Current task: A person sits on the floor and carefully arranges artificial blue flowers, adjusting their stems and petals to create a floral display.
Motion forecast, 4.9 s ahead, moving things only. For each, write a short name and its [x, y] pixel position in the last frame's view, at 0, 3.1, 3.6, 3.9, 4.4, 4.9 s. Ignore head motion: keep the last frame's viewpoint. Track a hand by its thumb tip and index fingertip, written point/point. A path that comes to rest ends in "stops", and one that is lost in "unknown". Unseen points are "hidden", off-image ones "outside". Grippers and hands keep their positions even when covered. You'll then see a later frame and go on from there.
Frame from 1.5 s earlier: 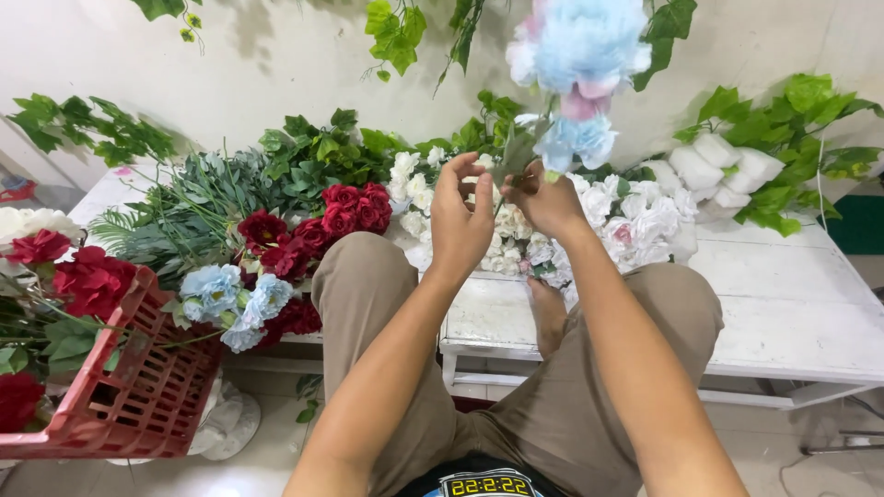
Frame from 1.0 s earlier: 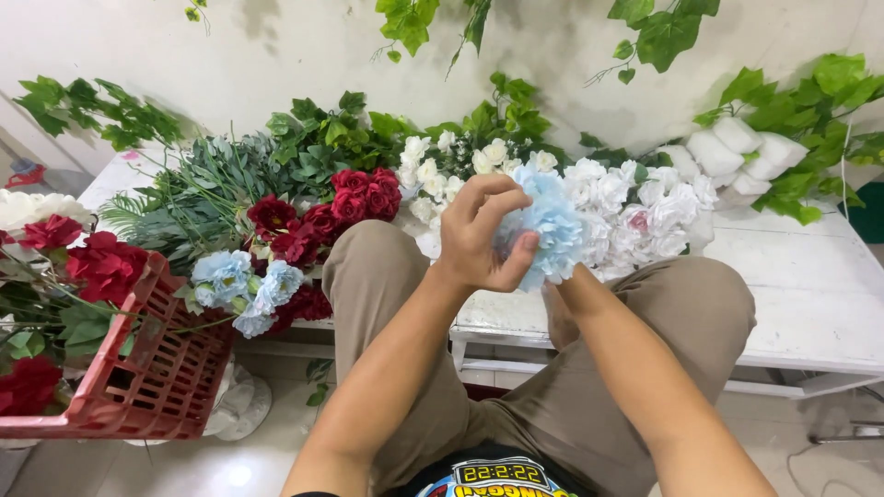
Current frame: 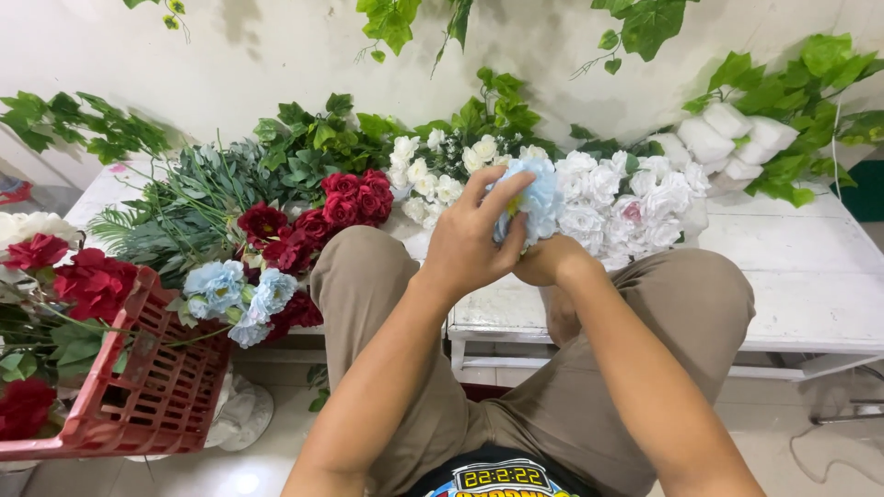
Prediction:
light blue artificial flower stem: [532, 200] [569, 176] [557, 175] [544, 168] [524, 168] [519, 168]
left hand: [516, 215]/[534, 180] [543, 204]/[550, 201] [533, 205]/[543, 183] [537, 199]/[536, 187] [522, 183]/[513, 162] [520, 181]/[509, 163]

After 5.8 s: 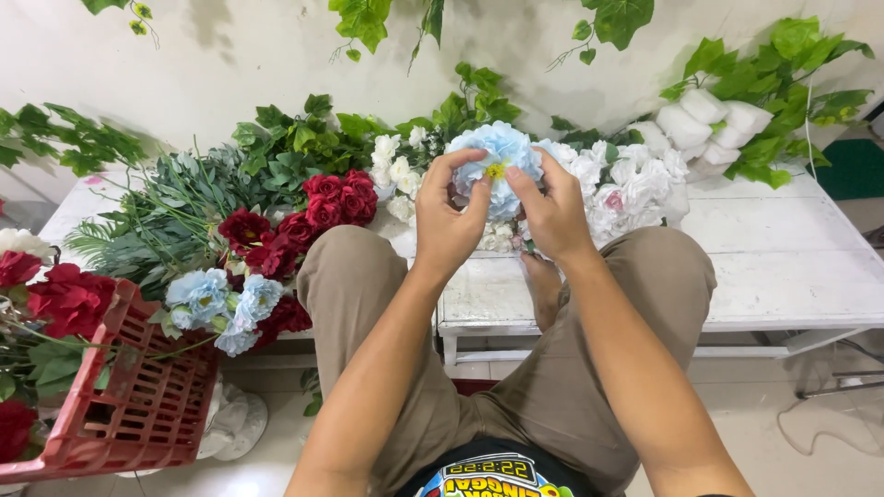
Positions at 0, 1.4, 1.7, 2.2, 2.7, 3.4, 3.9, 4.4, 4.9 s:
left hand: [482, 178]/[485, 156] [488, 187]/[490, 171] [481, 189]/[486, 175] [482, 192]/[490, 178] [485, 189]/[486, 172] [486, 198]/[492, 179] [495, 199]/[498, 181] [491, 184]/[482, 173] [483, 176]/[485, 174]
right hand: [509, 169]/[504, 167] [511, 181]/[504, 171] [505, 177]/[506, 171] [512, 190]/[518, 156] [507, 187]/[513, 167] [507, 191]/[503, 169] [508, 194]/[510, 169] [499, 186]/[517, 155] [503, 189]/[516, 156]

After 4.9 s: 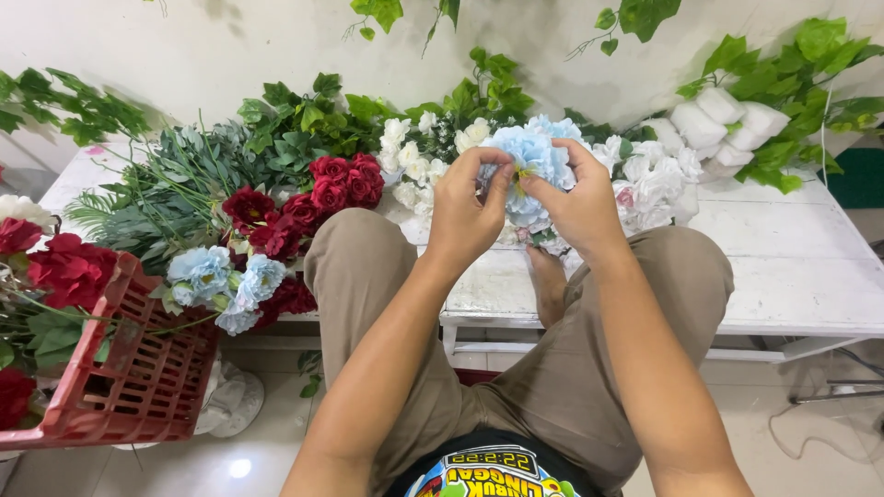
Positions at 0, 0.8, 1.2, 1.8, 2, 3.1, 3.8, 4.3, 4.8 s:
light blue artificial flower stem: [529, 164] [533, 167] [528, 165] [528, 172] [526, 169] [522, 169] [527, 165] [516, 155] [494, 146]
left hand: [508, 165]/[510, 162] [515, 172]/[514, 168] [510, 168]/[510, 164] [509, 168]/[511, 164] [509, 168]/[511, 163] [505, 166]/[505, 164] [515, 174]/[514, 168] [516, 184]/[529, 154] [484, 158]/[479, 168]
right hand: [524, 180]/[540, 147] [529, 197]/[530, 154] [525, 191]/[525, 152] [536, 162]/[531, 160] [528, 166]/[528, 163] [536, 177]/[530, 154] [540, 179]/[535, 157] [543, 162]/[533, 146] [512, 231]/[514, 222]

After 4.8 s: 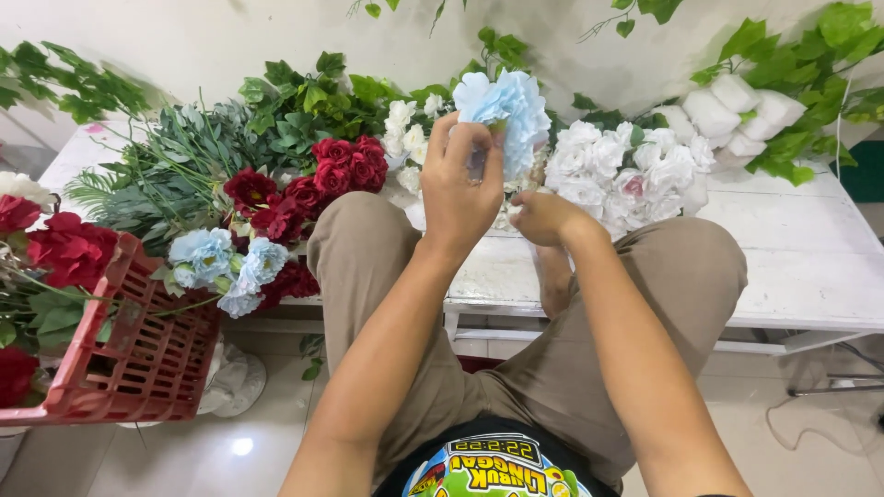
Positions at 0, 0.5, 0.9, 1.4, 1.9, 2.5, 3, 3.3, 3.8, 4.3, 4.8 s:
light blue artificial flower stem: [504, 127] [509, 115] [493, 91] [538, 87] [523, 89] [528, 87] [528, 88] [527, 88] [525, 102] [486, 96] [485, 86]
left hand: [496, 138]/[490, 148] [491, 153]/[492, 105] [482, 141]/[469, 86] [512, 151]/[516, 108] [514, 165]/[515, 119] [514, 154]/[516, 117] [511, 159]/[513, 123] [509, 157]/[509, 120] [514, 166]/[522, 150] [493, 143]/[498, 121] [490, 136]/[492, 112]
right hand: [518, 216]/[520, 207] [469, 187]/[477, 189] [483, 178]/[478, 169] [530, 119]/[510, 121] [517, 133]/[502, 137] [523, 128]/[521, 115] [523, 131]/[526, 107] [519, 136]/[525, 114] [531, 134]/[541, 120] [497, 171]/[491, 169] [486, 195]/[482, 192]

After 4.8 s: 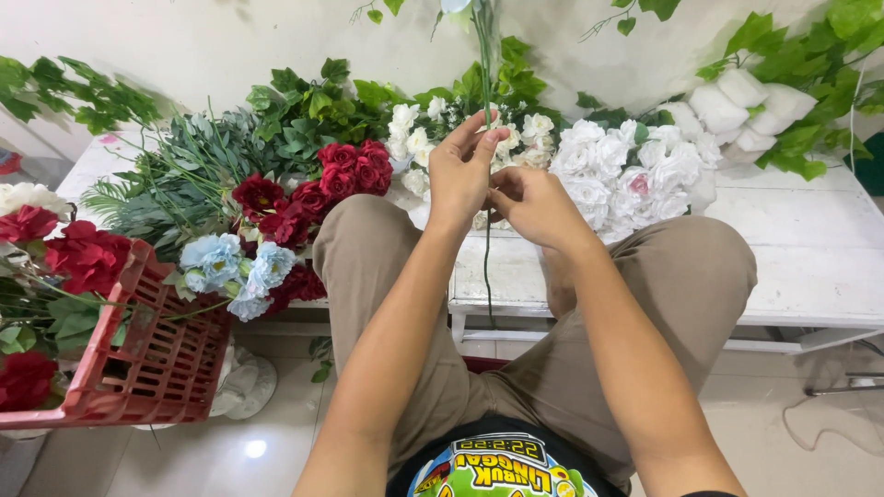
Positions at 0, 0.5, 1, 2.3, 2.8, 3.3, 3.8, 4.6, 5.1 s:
light blue artificial flower stem: [486, 86] [491, 83] [482, 89] [483, 79] [470, 76] [490, 76] [475, 80] [528, 92] [541, 163]
left hand: [492, 135]/[494, 111] [498, 145]/[506, 120] [488, 140]/[492, 116] [490, 142]/[485, 116] [484, 136]/[477, 112] [496, 143]/[500, 119] [496, 141]/[495, 116] [487, 147]/[497, 134] [445, 140]/[468, 133]
right hand: [490, 193]/[485, 191] [493, 175]/[486, 173] [487, 177]/[479, 177] [491, 184]/[480, 173] [484, 188]/[471, 175] [493, 178]/[478, 168] [493, 174]/[479, 167] [511, 176]/[499, 149] [540, 171]/[546, 143]

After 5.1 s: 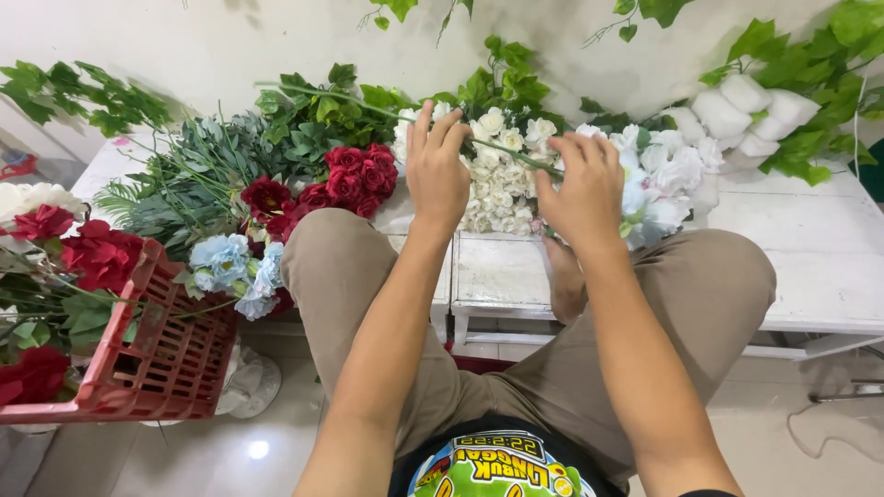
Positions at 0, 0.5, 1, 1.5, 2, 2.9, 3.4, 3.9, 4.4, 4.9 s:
light blue artificial flower stem: [541, 166] [499, 244] [435, 251] [317, 276] [241, 286] [195, 236] [192, 213] [184, 208] [195, 222] [195, 222]
left hand: [445, 143]/[468, 136] [482, 156]/[473, 127] [448, 235]/[412, 193] [339, 276]/[296, 237] [263, 270]/[228, 247] [200, 229]/[173, 219] [194, 220]/[184, 222] [177, 238]/[164, 235] [103, 276]/[83, 274] [114, 290]/[88, 297]
right hand: [541, 174]/[547, 146] [486, 206]/[481, 203] [425, 205]/[425, 205] [311, 240]/[313, 234] [251, 343]/[249, 268] [241, 285]/[231, 266] [237, 258]/[227, 249] [221, 245]/[202, 225] [164, 297]/[154, 286] [146, 307]/[142, 292]

